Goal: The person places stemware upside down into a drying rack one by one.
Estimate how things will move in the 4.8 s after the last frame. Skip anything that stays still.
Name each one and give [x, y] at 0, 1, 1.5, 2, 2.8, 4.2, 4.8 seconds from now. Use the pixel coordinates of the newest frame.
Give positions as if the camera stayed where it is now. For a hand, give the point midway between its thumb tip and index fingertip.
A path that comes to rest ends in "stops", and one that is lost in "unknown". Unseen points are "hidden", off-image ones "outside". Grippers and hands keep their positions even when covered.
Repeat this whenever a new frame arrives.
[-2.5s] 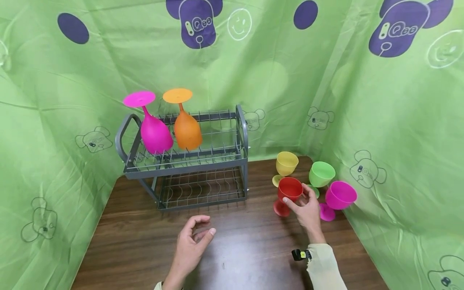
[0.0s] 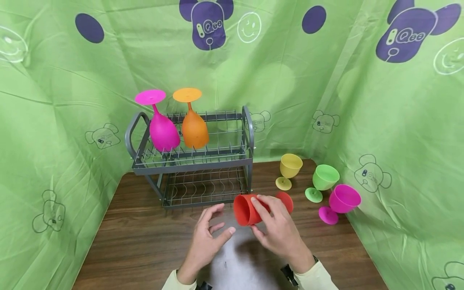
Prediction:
red plastic goblet: [257, 208] [249, 214] [248, 212] [242, 208] [247, 213] [250, 182] [233, 140]
left hand: [228, 218] [232, 220] [229, 218] [222, 217] [226, 221] [191, 213] [156, 196]
right hand: [252, 213] [238, 225] [238, 225] [251, 219] [251, 216] [252, 186] [238, 137]

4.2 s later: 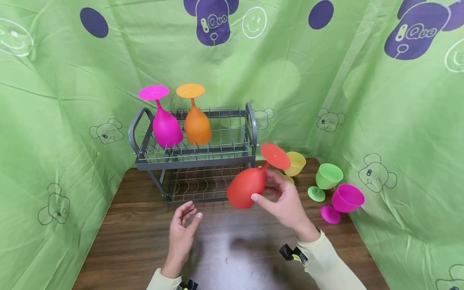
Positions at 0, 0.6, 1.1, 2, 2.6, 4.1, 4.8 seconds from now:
red plastic goblet: [253, 180] [238, 136] [231, 117] [226, 114] [227, 118] stops
left hand: [193, 209] [159, 192] [146, 179] [144, 175] [147, 175] [148, 176] [153, 183]
right hand: [255, 184] [241, 135] [232, 114] [224, 113] [225, 118] [255, 119] [283, 145]

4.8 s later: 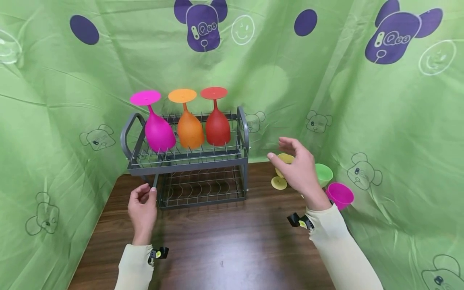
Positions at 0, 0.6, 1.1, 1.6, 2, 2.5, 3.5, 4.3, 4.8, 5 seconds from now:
magenta plastic goblet: [339, 197] [339, 197] [339, 197] [335, 199] [335, 198] [334, 198] [308, 198] [251, 204] [237, 207] [237, 210]
left hand: [146, 188] [169, 202] [188, 215] [195, 221] [195, 223] [194, 227] [194, 226] [208, 228] [213, 221] [214, 219]
right hand: [273, 146] [305, 177] [324, 195] [348, 199] [347, 198] [343, 198] [314, 198] [254, 208] [236, 213] [231, 217]

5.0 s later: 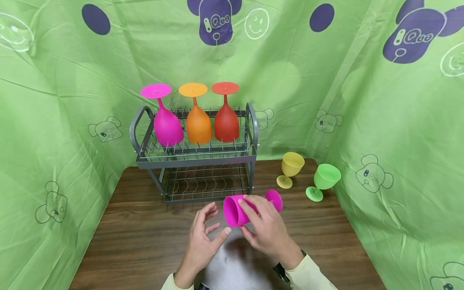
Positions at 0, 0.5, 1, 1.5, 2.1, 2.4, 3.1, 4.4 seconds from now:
magenta plastic goblet: [247, 209] [242, 214] [242, 214] [238, 210] [238, 208] [241, 210] [242, 213] [213, 197]
left hand: [221, 217] [224, 220] [223, 220] [219, 219] [217, 218] [220, 222] [222, 224] [164, 197]
right hand: [239, 215] [231, 224] [230, 226] [243, 218] [249, 214] [245, 214] [244, 214] [210, 199]

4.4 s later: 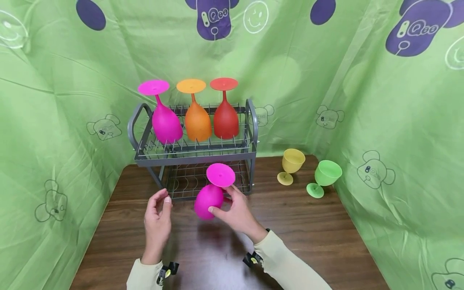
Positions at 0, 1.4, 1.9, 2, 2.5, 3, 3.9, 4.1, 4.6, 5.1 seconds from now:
magenta plastic goblet: [212, 195] [185, 185] [183, 179] stops
left hand: [164, 195] [144, 170] [145, 169] [146, 170] [147, 170] [147, 170] [149, 179] [151, 180] [158, 189] [177, 200]
right hand: [209, 197] [183, 184] [181, 180] [181, 179] [179, 181] [180, 182] [215, 185] [226, 186] [242, 186] [261, 186]

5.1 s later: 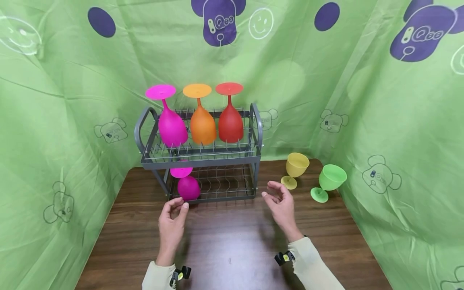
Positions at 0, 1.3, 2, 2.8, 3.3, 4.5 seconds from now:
yellow plastic goblet: [295, 169] [296, 169] [295, 168] [294, 177] [280, 184] [253, 210]
left hand: [182, 203] [217, 224] [212, 224] [209, 222] [211, 220] [228, 219]
right hand: [265, 189] [302, 168] [298, 166] [297, 176] [281, 186] [244, 215]

